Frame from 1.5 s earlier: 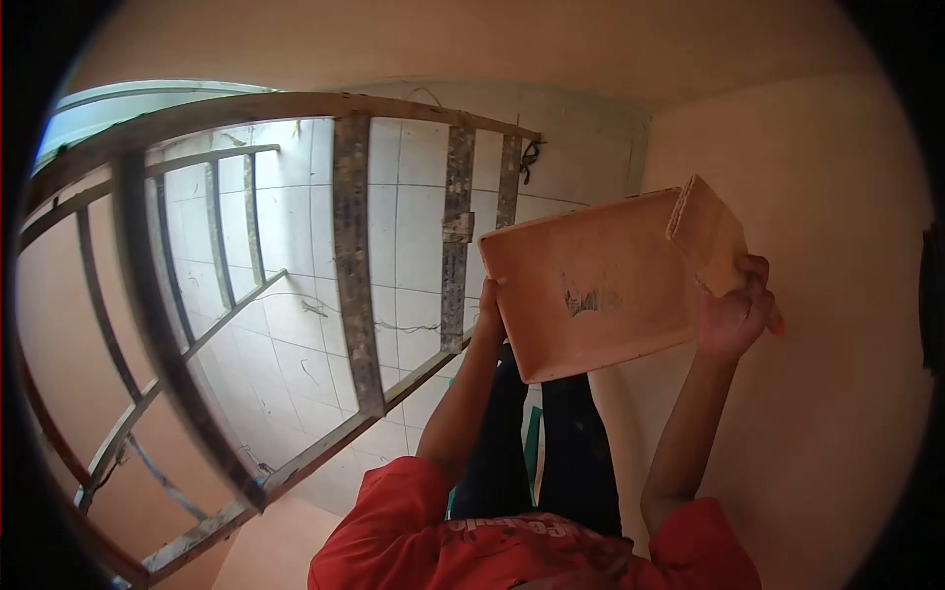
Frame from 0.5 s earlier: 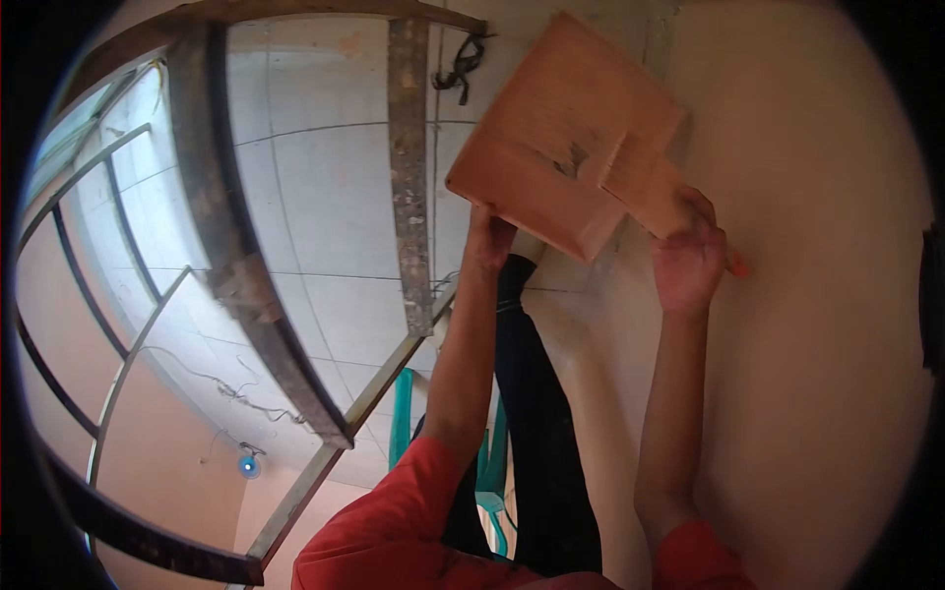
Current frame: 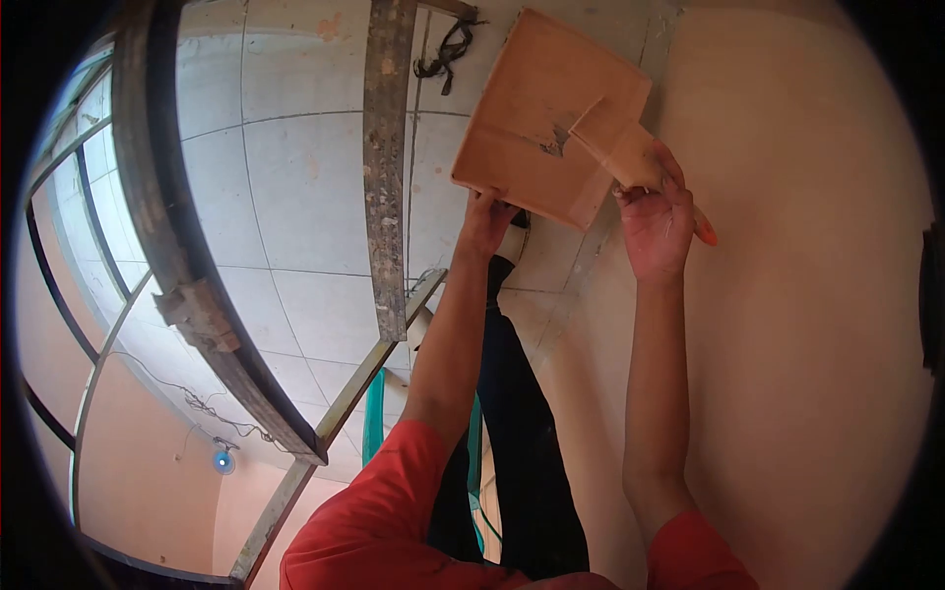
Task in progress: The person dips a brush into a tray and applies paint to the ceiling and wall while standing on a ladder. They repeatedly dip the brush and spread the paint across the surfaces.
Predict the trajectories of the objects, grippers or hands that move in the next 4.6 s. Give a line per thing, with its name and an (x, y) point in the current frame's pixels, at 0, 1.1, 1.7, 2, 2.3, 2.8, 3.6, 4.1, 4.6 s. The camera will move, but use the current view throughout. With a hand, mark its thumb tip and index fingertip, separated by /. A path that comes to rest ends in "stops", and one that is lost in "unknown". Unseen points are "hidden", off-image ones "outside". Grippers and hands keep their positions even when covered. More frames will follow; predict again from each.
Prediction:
orange paint tray: (549, 121) (633, 57) stops
wide paintbrush with orange-tipped handle: (632, 159) (760, 303) hidden hidden hidden hidden hidden hidden hidden
paint-spattered stepladder: (192, 295) (85, 415) (71, 382) (76, 376) (75, 362) (85, 355) (78, 364) (79, 372) (67, 377)
left hand: (502, 187)/(500, 163) (252, 328)/(195, 303) (249, 328)/(201, 308) (251, 324)/(207, 310) (257, 335)/(214, 323) (258, 326)/(211, 313) (259, 330)/(215, 319) (258, 326)/(214, 318) (260, 321)/(218, 315)
right hand: (674, 184)/(657, 144) (797, 343)/(786, 264) unknown

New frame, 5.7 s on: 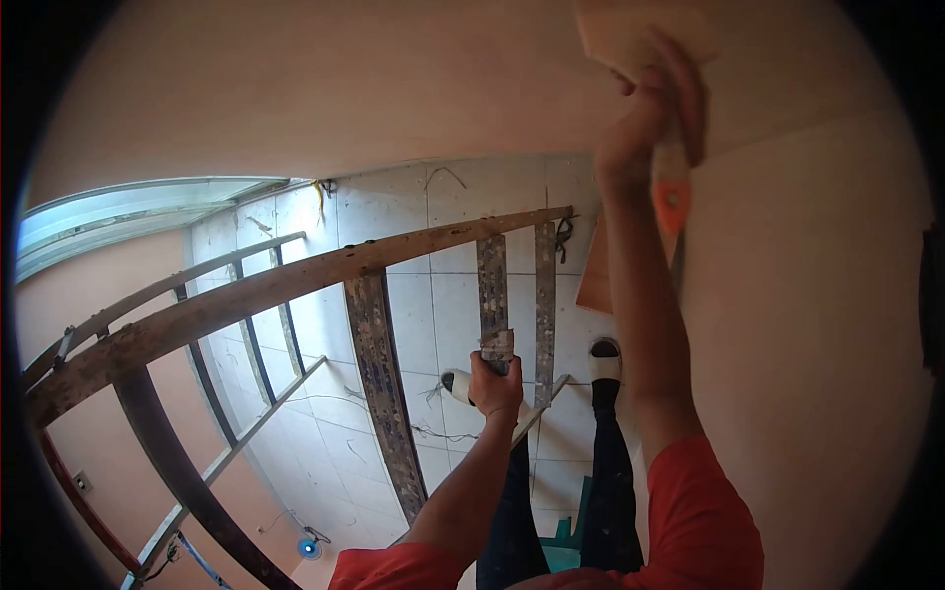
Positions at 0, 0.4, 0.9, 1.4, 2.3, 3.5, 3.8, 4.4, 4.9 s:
wide paintbrush with orange-tipped handle: (657, 81) (642, 114) (631, 140) (645, 134) (613, 152) (577, 153) (567, 145) (571, 125) (624, 306)
paint-spattered stepladder: (325, 383) (318, 379) (311, 378) (313, 377) (309, 378) (319, 374) (320, 374) (311, 371) (347, 368)
left hand: (513, 357)/(487, 358) (512, 359)/(486, 357) (512, 358)/(470, 344) (512, 360)/(472, 345) (513, 360)/(475, 346) (515, 357)/(476, 344) (515, 359)/(476, 345) (515, 358)/(479, 343) (513, 355)/(487, 351)
right hand: (653, 77)/(650, 42) (638, 108)/(633, 83) (605, 163)/(608, 130) (616, 159)/(618, 134) (601, 172)/(600, 157) (569, 173)/(564, 160) (558, 169)/(556, 154) (554, 139)/(552, 129) (624, 301)/(623, 300)

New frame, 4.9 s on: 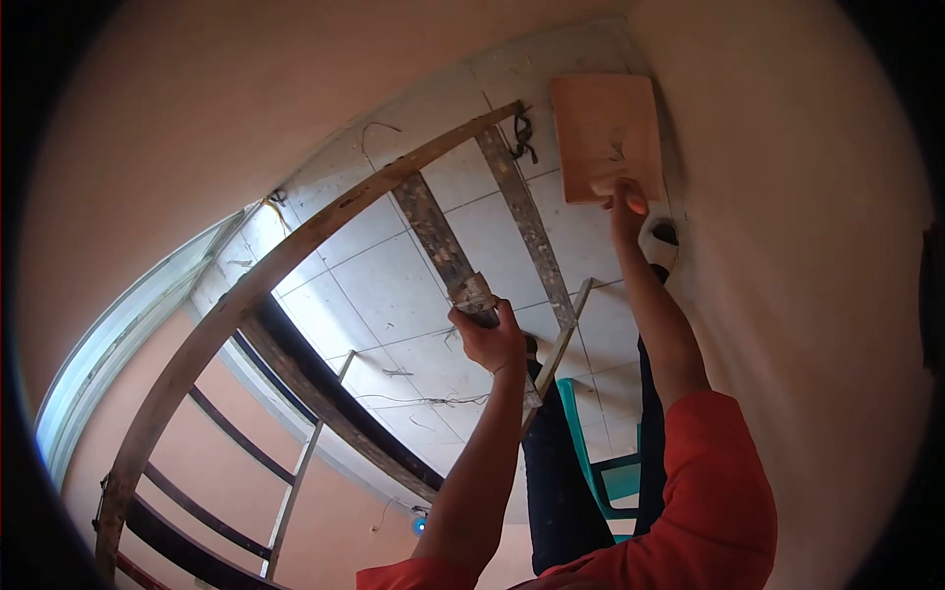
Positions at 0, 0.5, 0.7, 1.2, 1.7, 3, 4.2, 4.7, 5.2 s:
wide paintbrush with orange-tipped handle: (617, 189) (639, 167) (641, 156) (673, 197) (571, 113) outside outside (471, 27) outside
paint-spattered stepladder: (325, 386) (352, 370) (366, 364) (343, 375) (313, 402) (298, 403) (303, 399) (303, 407) (296, 410)
right hand: (615, 184)/(613, 183) (645, 159)/(640, 162) (644, 150)/(640, 152) (691, 204)/(675, 184) (573, 114)/(569, 104) outside outside (460, 21)/outside outside

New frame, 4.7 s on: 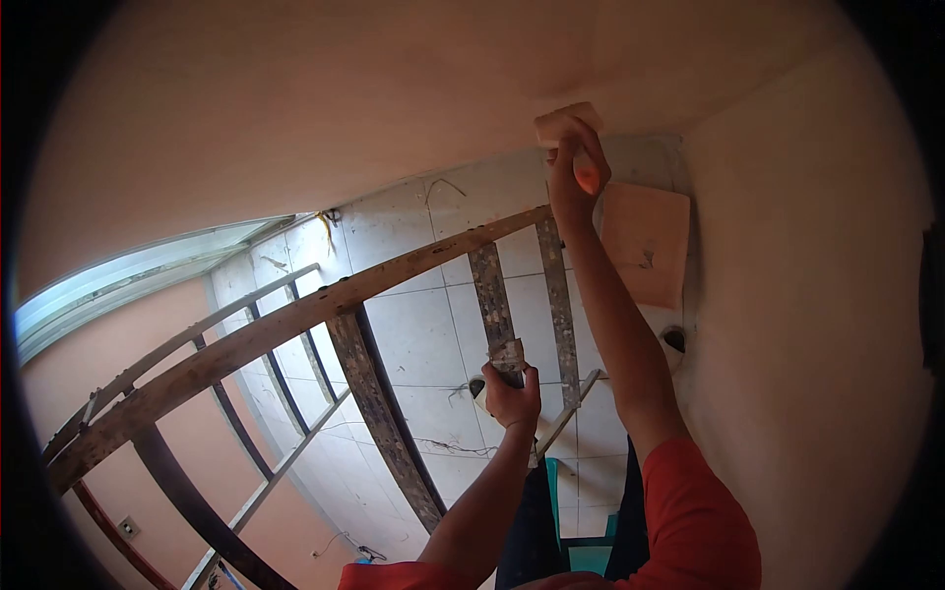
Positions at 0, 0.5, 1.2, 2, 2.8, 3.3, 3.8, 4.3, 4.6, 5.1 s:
wide paintbrush with orange-tipped handle: (574, 142) (552, 68) (527, 106) (628, 375) (659, 270) (670, 277) (747, 262) (746, 262) (733, 247) (698, 199)
paint-spattered stepladder: (325, 410) (320, 411) (321, 409) (349, 429) (377, 431) (375, 438) (384, 456) (400, 458) (441, 415) (456, 409)
left hand: (526, 367)/(499, 365) (526, 365)/(500, 367) (525, 366)/(500, 367) (524, 366)/(500, 366) (526, 366)/(498, 368) (527, 364)/(499, 366) (532, 364)/(506, 363) (530, 356)/(495, 360) (521, 357)/(498, 358) (529, 360)/(474, 361)
right hand: (567, 134)/(567, 114) (540, 72)/(539, 42) (518, 112)/(517, 82) (626, 369)/(621, 362) (657, 258)/(652, 247) (673, 269)/(665, 261) (751, 255)/(744, 246) (749, 256)/(741, 246) (734, 241)/(724, 233) (697, 194)/(689, 184)

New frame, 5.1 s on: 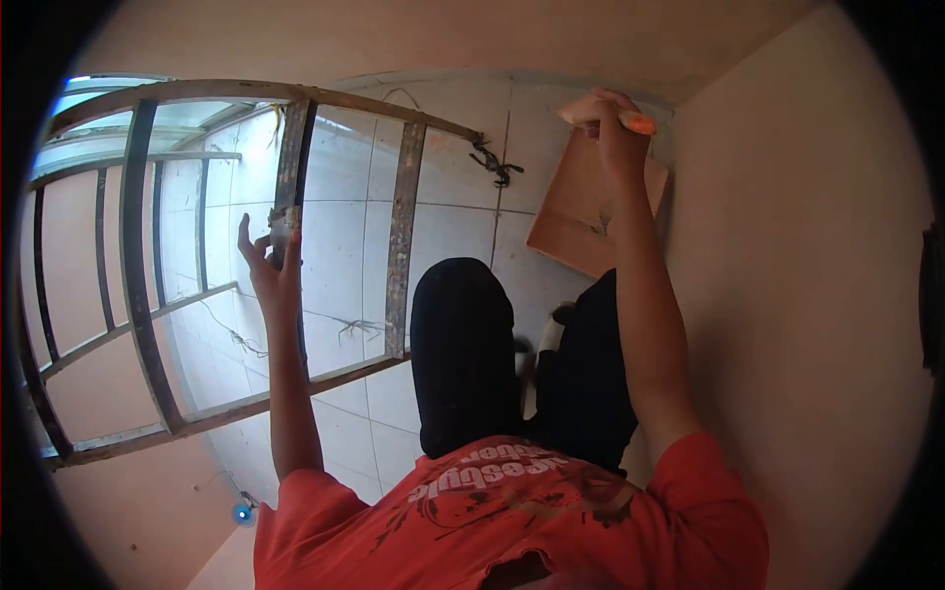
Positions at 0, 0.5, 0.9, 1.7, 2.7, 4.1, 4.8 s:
wide paintbrush with orange-tipped handle: (602, 114) (593, 118) (597, 111) (637, 114) (649, 223) (610, 59) (520, 43)
paint-spattered stepladder: (199, 251) (204, 250) (187, 271) (204, 253) (215, 241) (184, 260) (184, 241)
left hand: (296, 231)/(248, 216) (296, 233)/(273, 214) (295, 239)/(281, 226) (299, 237)/(267, 215) (292, 238)/(278, 215) (306, 129)/(311, 132) (282, 133)/(294, 130)
right hand: (599, 102)/(593, 95) (591, 106)/(594, 107) (599, 97)/(601, 105) (634, 103)/(634, 108) (647, 212)/(647, 208) (605, 47)/(607, 48) (518, 39)/(515, 38)

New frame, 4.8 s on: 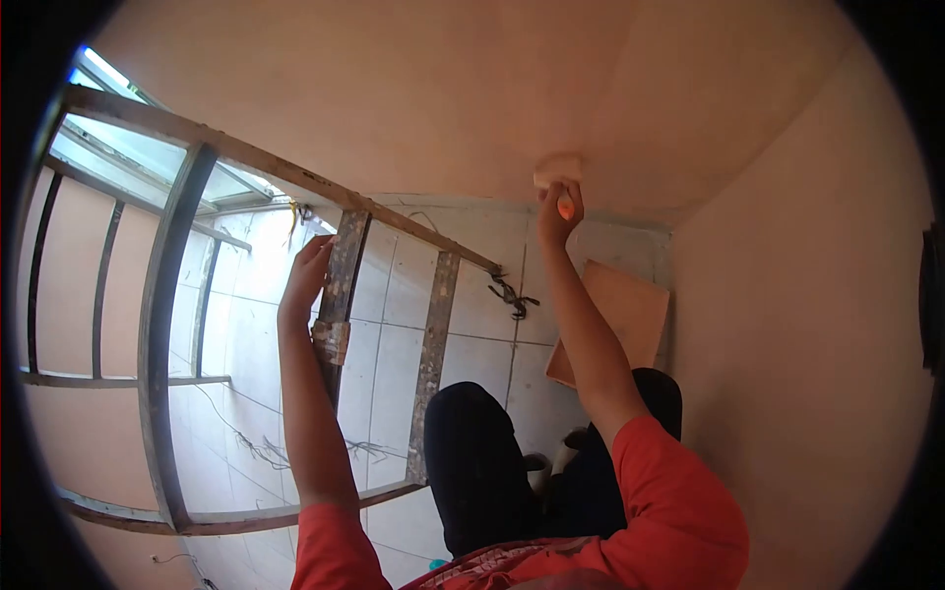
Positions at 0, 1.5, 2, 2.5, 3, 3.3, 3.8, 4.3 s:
wide paintbrush with orange-tipped handle: (560, 183) (563, 193) (556, 229) (589, 20) (576, 32) outside (656, 334) (647, 371)
paint-spattered stepladder: (207, 324) (211, 322) (208, 321) (205, 319) (204, 320) (207, 308) (204, 311) (227, 330)
right hand: (558, 179)/(555, 178) (560, 188)/(559, 186) (553, 217)/(551, 216) (586, 15)/(575, 13) (571, 17)/(562, 22) outside/(552, 7) (652, 322)/(651, 308) (651, 367)/(656, 363)

